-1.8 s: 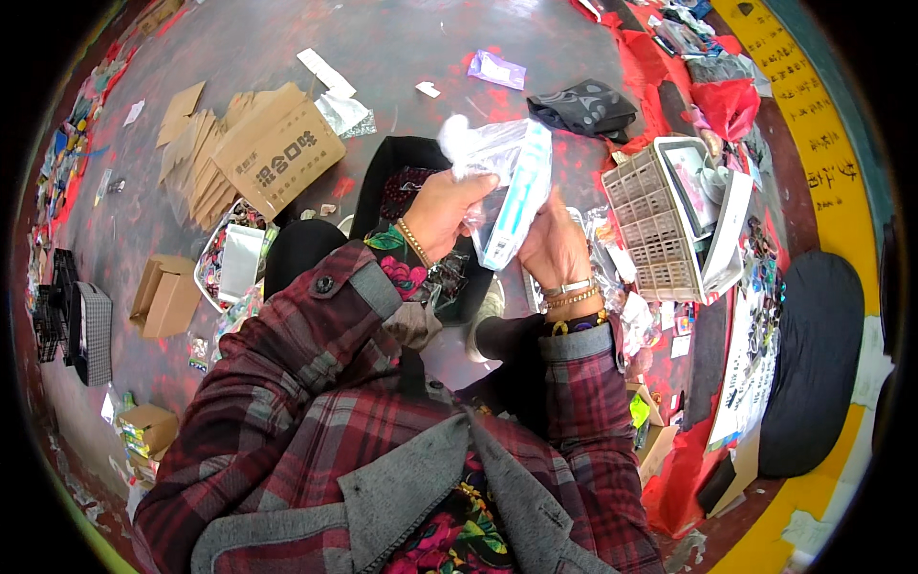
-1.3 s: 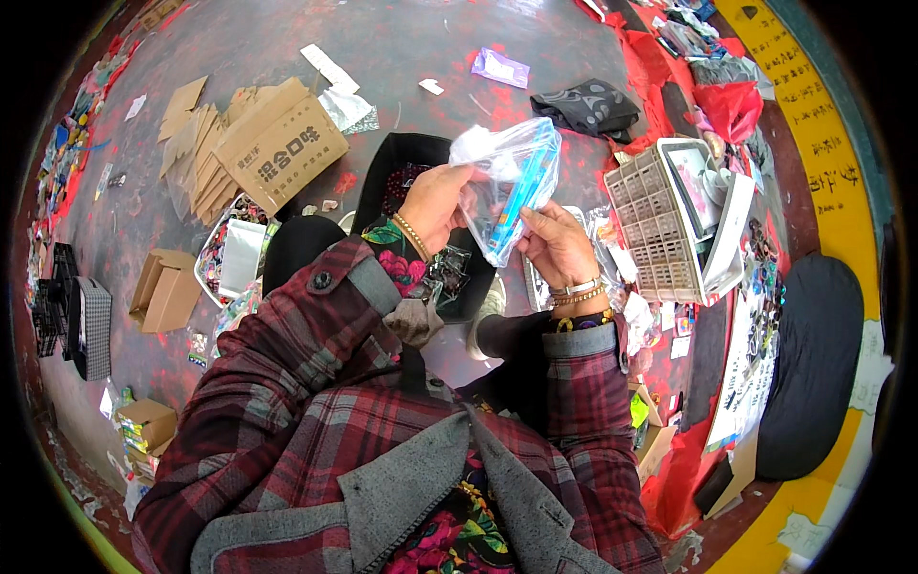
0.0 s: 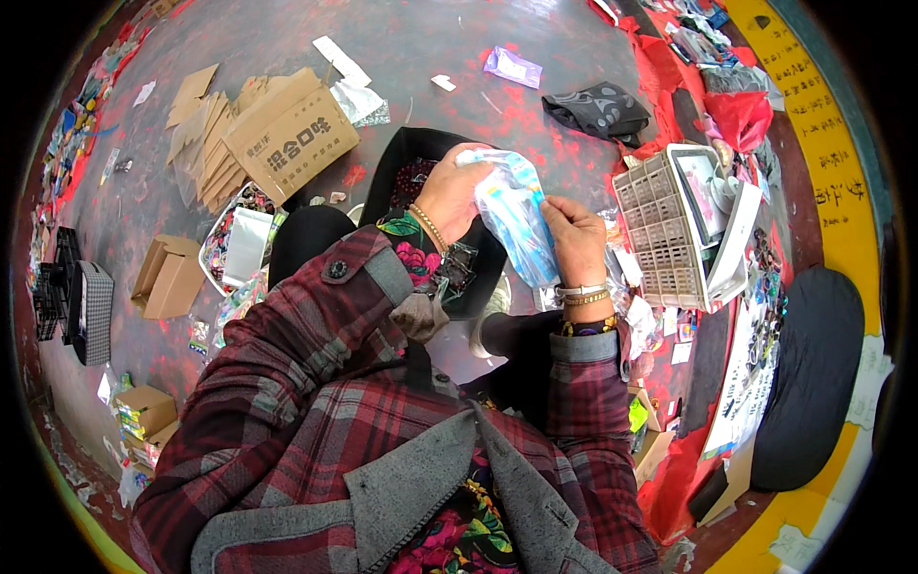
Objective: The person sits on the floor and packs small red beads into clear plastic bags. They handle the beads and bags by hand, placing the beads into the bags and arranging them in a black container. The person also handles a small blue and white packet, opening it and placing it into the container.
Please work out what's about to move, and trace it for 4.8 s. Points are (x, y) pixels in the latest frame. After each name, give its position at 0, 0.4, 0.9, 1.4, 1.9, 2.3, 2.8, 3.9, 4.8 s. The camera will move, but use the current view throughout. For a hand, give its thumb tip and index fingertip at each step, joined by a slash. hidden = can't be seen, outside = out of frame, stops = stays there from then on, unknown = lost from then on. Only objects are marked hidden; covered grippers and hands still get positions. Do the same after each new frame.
clear plastic bag of blue packets: (516, 215) (506, 217) (493, 233) (487, 237) (472, 276) (479, 258) (481, 254) (489, 245) hidden
long blue and white packet: hidden hidden hidden (569, 227) (588, 209) (576, 192) (571, 183) (518, 214) hidden
left hand: (487, 160)/(496, 153) (474, 149)/(488, 158) (480, 157)/(491, 163) (475, 165)/(486, 158) (534, 214)/(534, 221) (512, 187)/(513, 185) (499, 181)/(496, 177) (511, 211)/(514, 206) (509, 220)/(521, 212)
right hand: (542, 206)/(540, 202) (536, 215)/(535, 208) (507, 210)/(514, 199) (607, 195)/(597, 192) (638, 203)/(627, 196) (630, 198)/(624, 190) (614, 193)/(616, 189) (531, 215)/(532, 209) (535, 214)/(535, 217)

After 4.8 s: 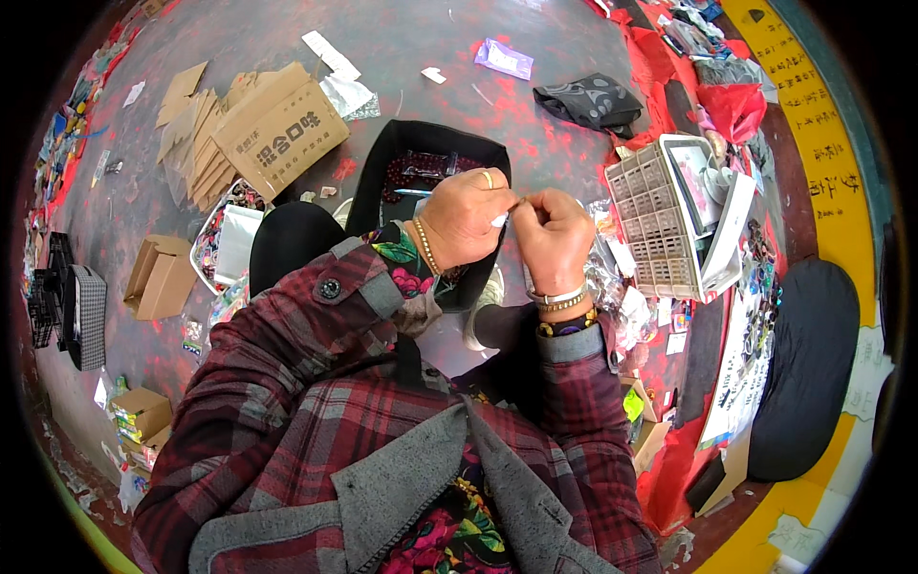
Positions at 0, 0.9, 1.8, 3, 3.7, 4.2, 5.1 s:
clear plastic bag of blue packets: hidden hidden hidden (470, 259) (468, 257) (462, 264) (447, 263)
long blue and white packet: hidden (501, 222) (497, 241) (506, 171) (522, 222) (522, 234) (503, 227)
left hand: (502, 210)/(514, 201) (508, 211)/(504, 202) (503, 212)/(503, 206) (508, 189)/(508, 193) (500, 172)/(506, 188) (506, 193)/(509, 210) (510, 197)/(515, 199)
right hand: (528, 204)/(528, 206) (527, 210)/(525, 202) (515, 207)/(515, 204) (514, 203)/(526, 203) (518, 195)/(525, 186) (525, 192)/(522, 191) (533, 196)/(530, 189)

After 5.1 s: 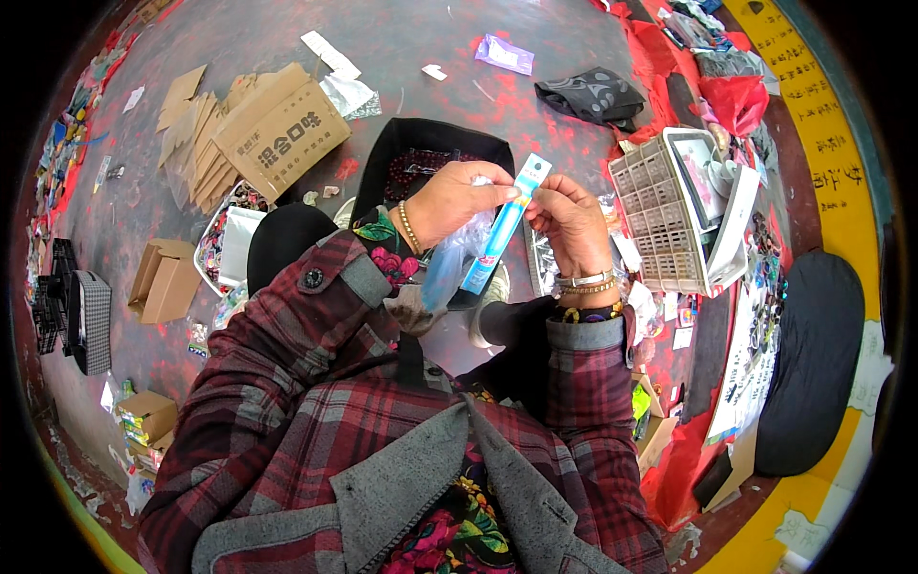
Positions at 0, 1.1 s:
left hand: (513, 194)/(518, 196) (498, 242)/(493, 234)
right hand: (536, 192)/(533, 185) (523, 235)/(518, 233)

